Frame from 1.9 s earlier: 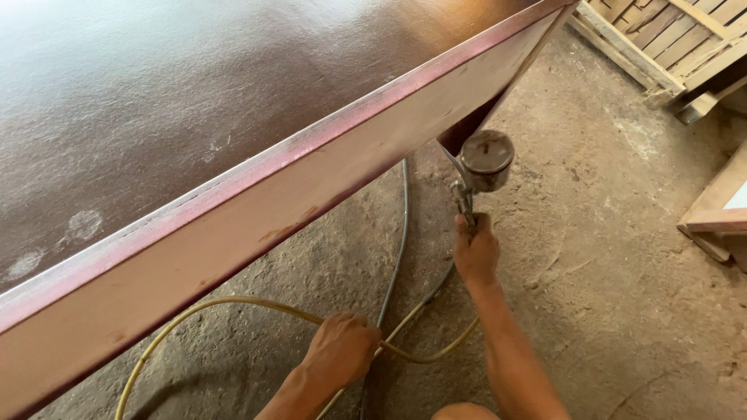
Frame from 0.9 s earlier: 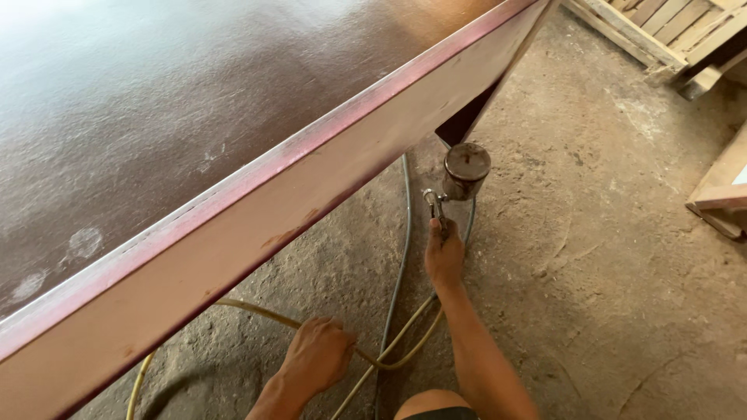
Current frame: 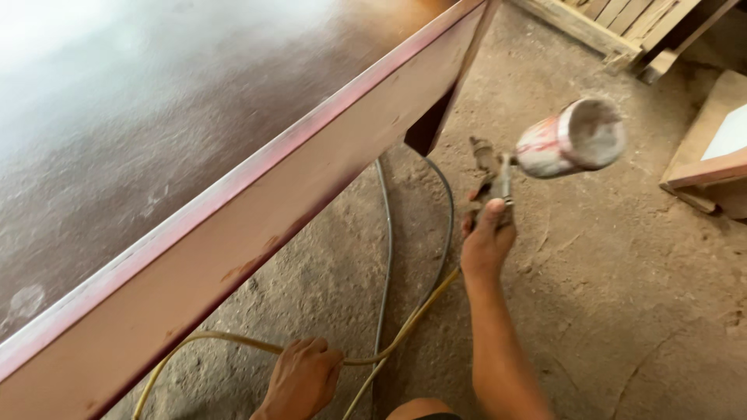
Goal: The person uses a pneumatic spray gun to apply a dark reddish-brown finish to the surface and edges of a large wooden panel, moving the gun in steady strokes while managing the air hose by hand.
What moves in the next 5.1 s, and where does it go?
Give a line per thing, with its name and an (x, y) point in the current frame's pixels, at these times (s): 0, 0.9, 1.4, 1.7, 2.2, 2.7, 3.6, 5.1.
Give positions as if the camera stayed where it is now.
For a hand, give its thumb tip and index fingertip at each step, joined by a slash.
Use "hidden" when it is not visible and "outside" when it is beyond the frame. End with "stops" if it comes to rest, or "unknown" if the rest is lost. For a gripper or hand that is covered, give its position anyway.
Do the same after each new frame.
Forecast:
metal spray gun with paint cup: (523, 161) (495, 175) (481, 184) (519, 123) (528, 125) (490, 162) (418, 193) (490, 181)
yellow air hose: (275, 349) (263, 333) (261, 335) (270, 332) (277, 332) (282, 330) (324, 297) (298, 360)
left hand: (337, 365)/(337, 363) (318, 339)/(318, 333) (317, 349)/(317, 347) (331, 341)/(333, 331) (338, 338)/(335, 336) (339, 343)/(339, 340) (370, 320)/(373, 318) (359, 372)/(355, 367)
right hand: (498, 201)/(475, 196) (506, 185)/(465, 201) (484, 189)/(455, 205) (534, 142)/(482, 157) (553, 137)/(497, 147) (504, 168)/(468, 184) (405, 229)/(417, 219) (471, 221)/(459, 224)

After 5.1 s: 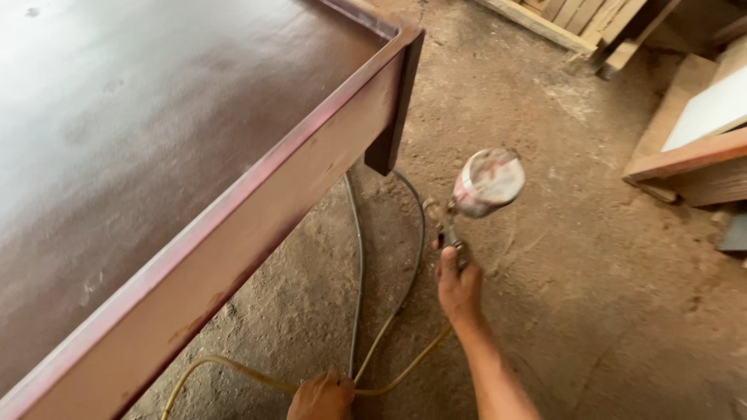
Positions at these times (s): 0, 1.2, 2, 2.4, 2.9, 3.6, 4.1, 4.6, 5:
metal spray gun with paint cup: (465, 207) (477, 133) (426, 172) (456, 127) (471, 109) (354, 305) outside outside outside
yellow air hose: (289, 388) (424, 387) (433, 387) (485, 374) outside outside outside hidden hidden
left hand: (349, 396)/(346, 391) (465, 362)/(463, 361) (465, 350)/(462, 351) (487, 388)/(478, 383) (511, 411)/(502, 412) outside outside unknown
right hand: (446, 248)/(437, 248) (497, 137)/(477, 165) (432, 178)/(430, 200) (474, 128)/(460, 157) (485, 147)/(477, 165) (406, 375)/(401, 372) outside outside outside

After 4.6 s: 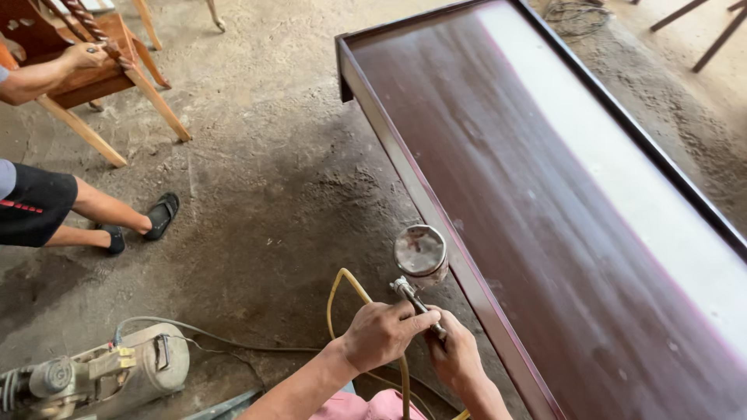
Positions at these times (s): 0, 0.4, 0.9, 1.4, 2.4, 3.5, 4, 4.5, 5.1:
metal spray gun with paint cup: (417, 278) (440, 190) (344, 98) (355, 54) (403, 81) (421, 27) (412, 8) (404, 48) (463, 96)
yellow air hose: (365, 300) (272, 249) (184, 148) (249, 133) (270, 98) (310, 108) (296, 102) (280, 92) (329, 98)
left hand: (419, 330)/(437, 316) (253, 279)/(255, 253) (173, 138)/(164, 142) (241, 129)/(235, 130) (266, 94)/(269, 92) (305, 106)/(300, 103) (290, 101)/(288, 100) (274, 89)/(272, 88) (326, 94)/(324, 92)
right hand: (428, 333)/(428, 307) (418, 225)/(411, 231) (320, 115)/(313, 127) (326, 64)/(337, 78) (376, 76)/(377, 93) (400, 34)/(398, 53) (397, 10)/(392, 35) (389, 48)/(382, 69) (442, 93)/(433, 115)

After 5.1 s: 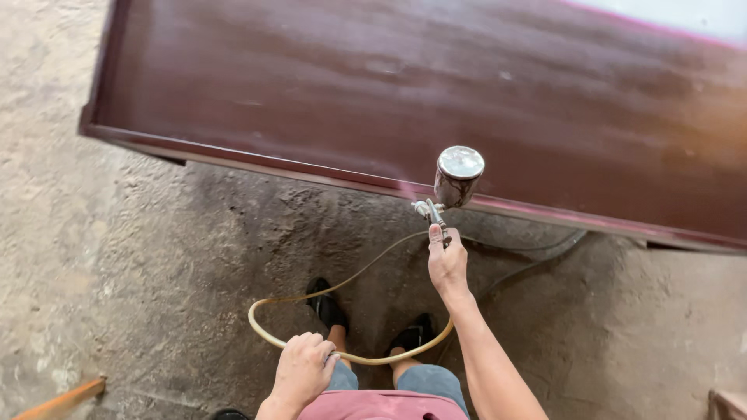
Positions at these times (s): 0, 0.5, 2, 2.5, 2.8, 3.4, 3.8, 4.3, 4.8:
metal spray gun with paint cup: (446, 201) (535, 245) (730, 315) outside (693, 301) (550, 244) (455, 213) (431, 261) (298, 291)
yellow air hose: (344, 356) (398, 351) (591, 363) (590, 363) (545, 363) (423, 330) (368, 319) (325, 390) outside
left hand: (337, 356)/(330, 355) (393, 348)/(387, 345) (589, 362)/(583, 355) (587, 367)/(581, 358) (542, 366)/(536, 359) (418, 326)/(409, 324) (358, 315)/(357, 313) (316, 389)/(313, 389) outside
right hand: (433, 226)/(434, 242) (518, 264)/(509, 275) (715, 320)/(686, 323) outside/(725, 319) (679, 314)/(661, 319) (537, 263)/(526, 271) (453, 246)/(444, 248) (417, 288)/(420, 288) (288, 323)/(300, 322)

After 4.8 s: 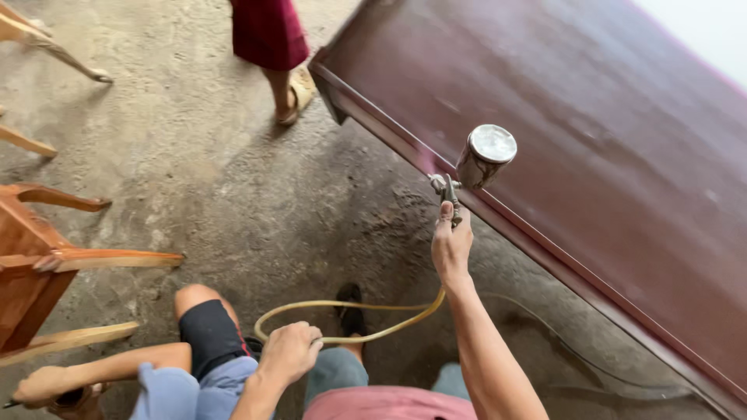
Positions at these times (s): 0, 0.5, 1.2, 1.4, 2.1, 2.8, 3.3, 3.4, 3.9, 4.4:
metal spray gun with paint cup: (467, 178) (395, 122) (477, 121) (514, 145) (686, 266) outside outside outside (686, 276) (527, 122)
yellow air hose: (331, 339) (312, 300) (340, 234) (362, 238) (484, 265) (598, 323) (611, 321) (613, 317) (494, 266) (387, 223)
left hand: (321, 342)/(318, 342) (303, 302)/(301, 301) (332, 233)/(332, 229) (355, 238)/(353, 232) (477, 262)/(479, 258) (593, 318)/(595, 314) (603, 321)/(609, 313) (606, 316)/(610, 309) (487, 267)/(488, 258) (379, 226)/(378, 219)
right hand: (447, 202)/(444, 219) (374, 147)/(381, 154) (450, 137)/(449, 150) (488, 158)/(484, 169) (654, 268)/(637, 273) outside outside outside (655, 281)/(640, 283) (504, 139)/(499, 151)

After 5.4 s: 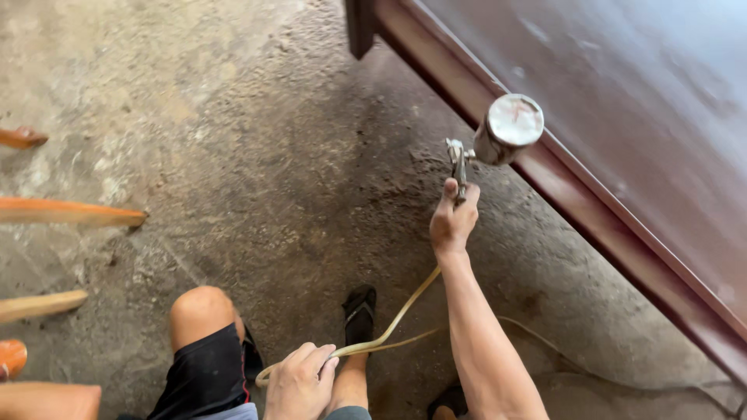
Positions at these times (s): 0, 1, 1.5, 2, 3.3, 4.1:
metal spray gun with paint cup: (487, 148) outside outside outside (590, 237) (382, 40)
yellow air hose: (342, 352) (507, 412) outside outside (360, 340) (269, 290)
left hand: (336, 360)/(333, 347) (498, 413)/(504, 399) outside outside (351, 346)/(353, 333) (262, 298)/(261, 288)
right hand: (451, 179)/(455, 188) (740, 413)/(713, 403) outside outside (542, 258)/(536, 261) (346, 85)/(359, 100)

